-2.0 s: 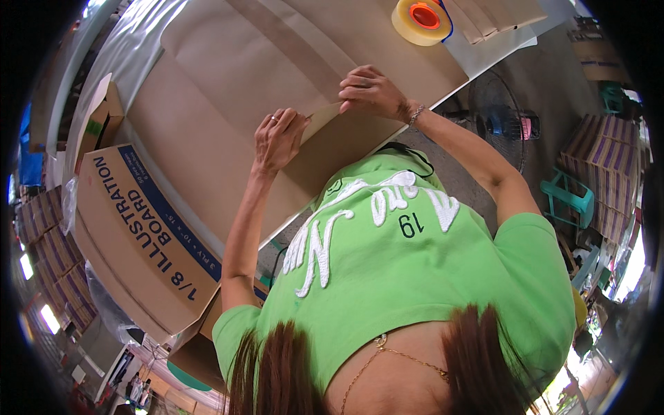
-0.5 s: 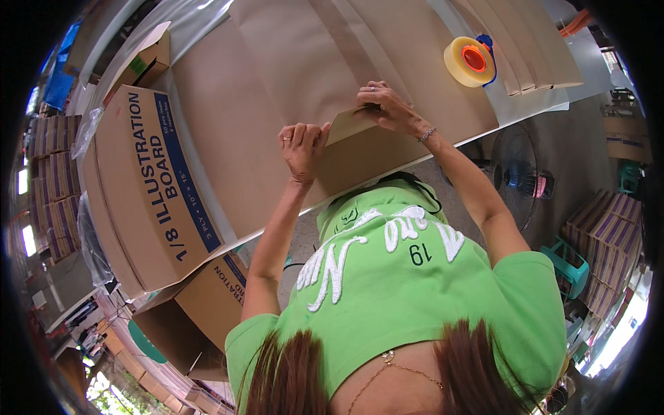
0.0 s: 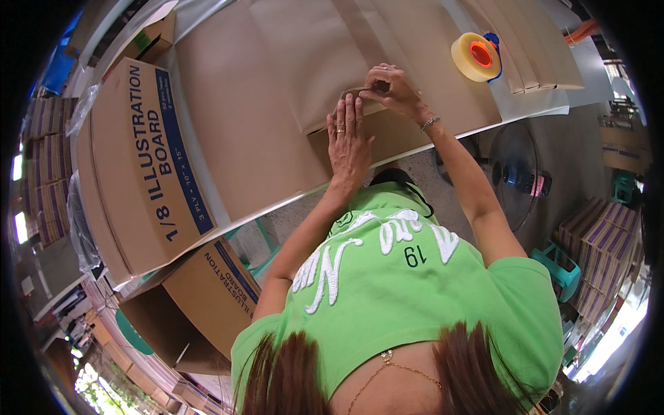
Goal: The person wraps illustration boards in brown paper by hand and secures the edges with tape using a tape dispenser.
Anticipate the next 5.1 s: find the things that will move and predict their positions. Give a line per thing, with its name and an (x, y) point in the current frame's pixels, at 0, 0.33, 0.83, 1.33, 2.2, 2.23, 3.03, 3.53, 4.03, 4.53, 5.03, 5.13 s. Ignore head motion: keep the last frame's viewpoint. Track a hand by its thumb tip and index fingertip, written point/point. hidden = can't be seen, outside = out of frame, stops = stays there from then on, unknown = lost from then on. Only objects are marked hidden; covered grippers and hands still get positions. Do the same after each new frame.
brown paper-wrapped board package: (327, 52) (330, 50) (343, 54) (344, 54) (313, 53) (310, 54) (299, 56) (299, 56) (299, 56) (299, 56) (306, 52) (309, 51)
blue and orange tape dispenser with tape roll: (477, 56) (477, 56) (475, 54) (477, 48) (371, 68) (369, 69) (368, 81) (363, 83) (348, 89) (393, 81) (398, 78) (403, 77)
left hand: (373, 137)/(356, 100) (379, 131)/(354, 91) (378, 131)/(350, 92) (376, 122)/(347, 88) (374, 121)/(350, 92) (373, 121)/(350, 92) (360, 111)/(333, 100) (312, 86)/(330, 83) (303, 95)/(310, 91) (275, 124)/(275, 116) (358, 115)/(340, 111) (354, 114)/(339, 113)
right hand: (360, 93)/(370, 86) (359, 67)/(365, 65) (481, 57)/(490, 49) (480, 53)/(488, 41) (383, 60)/(347, 29) (382, 66)/(346, 37) (392, 85)/(358, 77) (388, 87)/(350, 80) (371, 90)/(330, 91) (406, 89)/(376, 85) (407, 82)/(374, 76) (414, 80)/(380, 74)

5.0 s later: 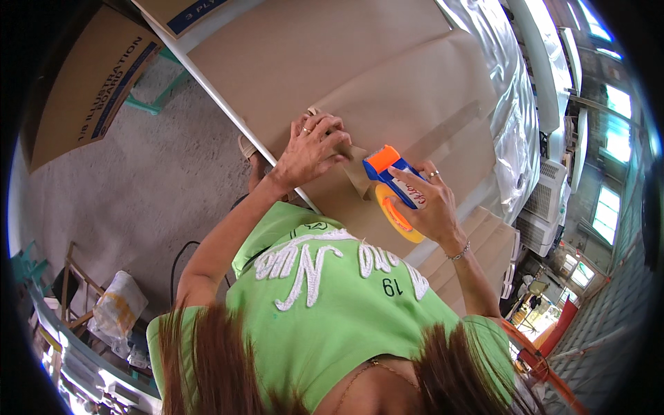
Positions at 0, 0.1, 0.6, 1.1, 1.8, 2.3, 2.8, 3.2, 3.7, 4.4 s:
brown paper-wrapped board package: (415, 107) (415, 109) (411, 123) (409, 129) (421, 141) (415, 131) (412, 132) (423, 103) (431, 108) (414, 110)
blue and orange tape dispenser with tape roll: (396, 191) (398, 194) (433, 227) (439, 207) (426, 216) stops
left hand: (345, 158)/(345, 140) (345, 154)/(343, 139) (348, 135)/(351, 128) (349, 133)/(350, 124) (334, 123)/(344, 117) (357, 147)/(366, 137) (357, 154)/(360, 151) (350, 159)/(365, 161) (352, 157)/(371, 165) (320, 125)/(344, 125)
right hand: (396, 201)/(395, 171) (400, 206)/(399, 176) (435, 233)/(443, 204) (454, 210)/(470, 190) (382, 198)/(397, 185) (368, 169)/(371, 163) (367, 194)/(400, 183) (375, 192)/(389, 183) (369, 166)/(377, 161) (368, 163)/(376, 167)

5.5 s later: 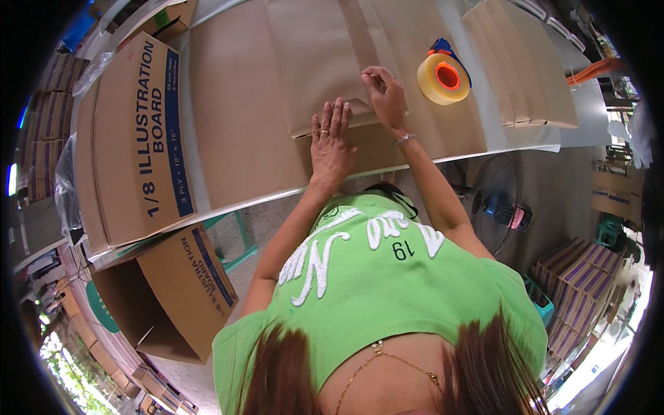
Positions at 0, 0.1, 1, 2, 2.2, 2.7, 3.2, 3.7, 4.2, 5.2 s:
brown paper-wrapped board package: (330, 54) (328, 56) (336, 63) (319, 54) (316, 56) (308, 57) (308, 57) (308, 57) (308, 57) (344, 64)
blue and orange tape dispenser with tape roll: (444, 76) (444, 76) (436, 78) (361, 93) (361, 94) (359, 93) (354, 95) (343, 97) (337, 98) (338, 92)
left hand: (355, 149)/(347, 105) (354, 150)/(345, 105) (355, 141)/(340, 102) (354, 134)/(341, 106) (354, 130)/(341, 104) (306, 90)/(326, 85) (306, 97)/(311, 93) (292, 109)/(293, 100) (279, 115)/(280, 111) (339, 115)/(315, 130)
right hand: (363, 79)/(364, 77) (377, 85)/(376, 81) (445, 76)/(444, 61) (387, 102)/(356, 90) (386, 101)/(354, 91) (383, 98)/(350, 92) (382, 101)/(345, 96) (365, 105)/(326, 95) (333, 102)/(306, 98) (307, 112)/(292, 105)

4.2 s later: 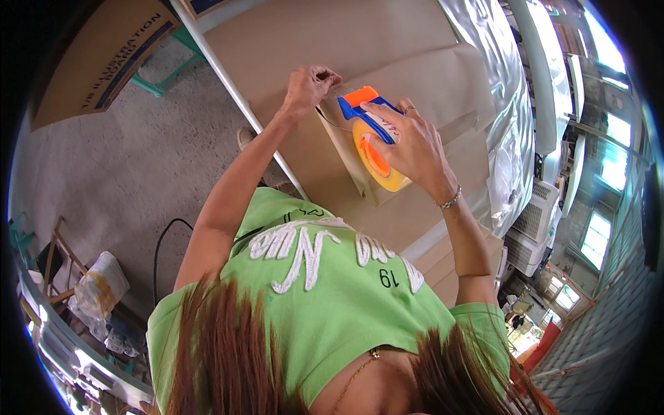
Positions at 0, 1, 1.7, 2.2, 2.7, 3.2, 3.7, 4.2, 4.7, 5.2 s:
brown paper-wrapped board package: (415, 104) (414, 138) (413, 134) (410, 136) (410, 137) (410, 137) (411, 136) (409, 130) (408, 124) (418, 122)
blue and orange tape dispenser with tape roll: (378, 139) (382, 148) (408, 209) (413, 227) (416, 240) (414, 239) (415, 239) (424, 232) (424, 219) (364, 95)
left hand: (334, 76)/(338, 76) (353, 140)/(327, 118) (354, 139)/(323, 119) (352, 137)/(321, 118) unknown
right hand: (374, 137)/(371, 108) (354, 111)/(354, 90) (390, 177)/(386, 154) (402, 207)/(398, 184) (407, 239)/(409, 215) (407, 238)/(409, 214) (409, 229)/(406, 206) (410, 204)/(412, 200) (432, 213)/(447, 184) (361, 99)/(371, 65)

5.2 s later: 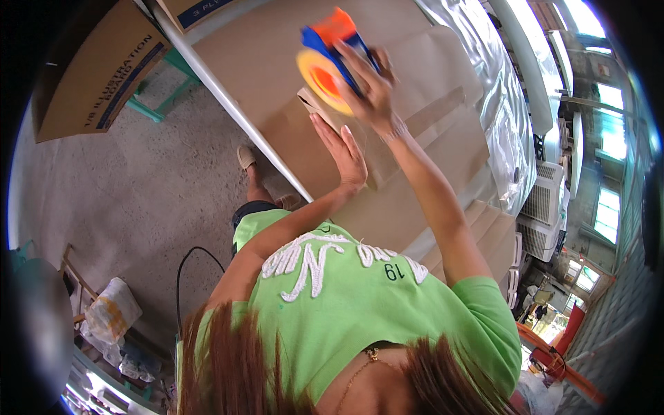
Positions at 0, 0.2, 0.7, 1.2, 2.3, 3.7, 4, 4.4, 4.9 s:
brown paper-wrapped board package: (399, 93) (397, 92) (391, 88) (416, 93) (395, 92) (395, 83) (391, 72) (388, 69) (377, 80)
blue and orange tape dispenser with tape roll: (334, 62) (325, 53) (397, 138) (396, 138) (415, 221) (422, 227) stops
right hand: (339, 78)/(342, 44) (329, 66)/(331, 32) (401, 152)/(415, 127) (388, 152)/(408, 129) (432, 239)/(433, 236) (285, 91)/(273, 89) (427, 68)/(432, 68) (433, 69)/(422, 84) (384, 117)/(381, 123)

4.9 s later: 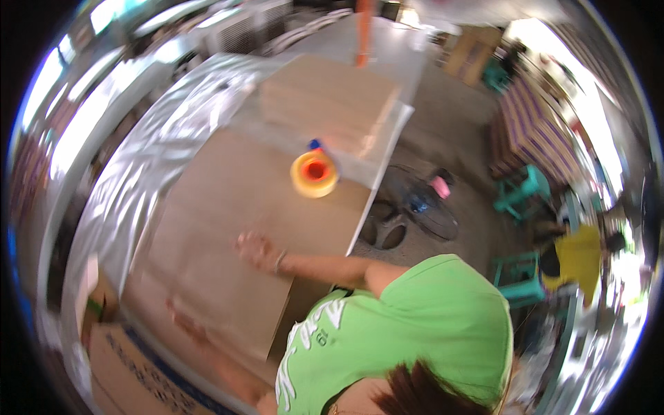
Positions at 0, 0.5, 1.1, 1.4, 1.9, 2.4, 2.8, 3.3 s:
brown paper-wrapped board package: (213, 275) (209, 278) (225, 280) (225, 280) (221, 277) (225, 277) stops
left hand: (212, 320)/(199, 317) (200, 333)/(184, 321) (204, 335)/(178, 321) (239, 346)/(199, 316) (243, 330)/(215, 308) (241, 321)/(205, 314) (260, 338)/(233, 336) (270, 343)/(257, 330)
right hand: (235, 248)/(241, 246) (231, 255)/(226, 243) (272, 235)/(244, 222) (286, 246)/(242, 240) (268, 261)/(236, 243) (261, 256)/(240, 233) (278, 265)/(266, 241) (300, 265)/(289, 268)

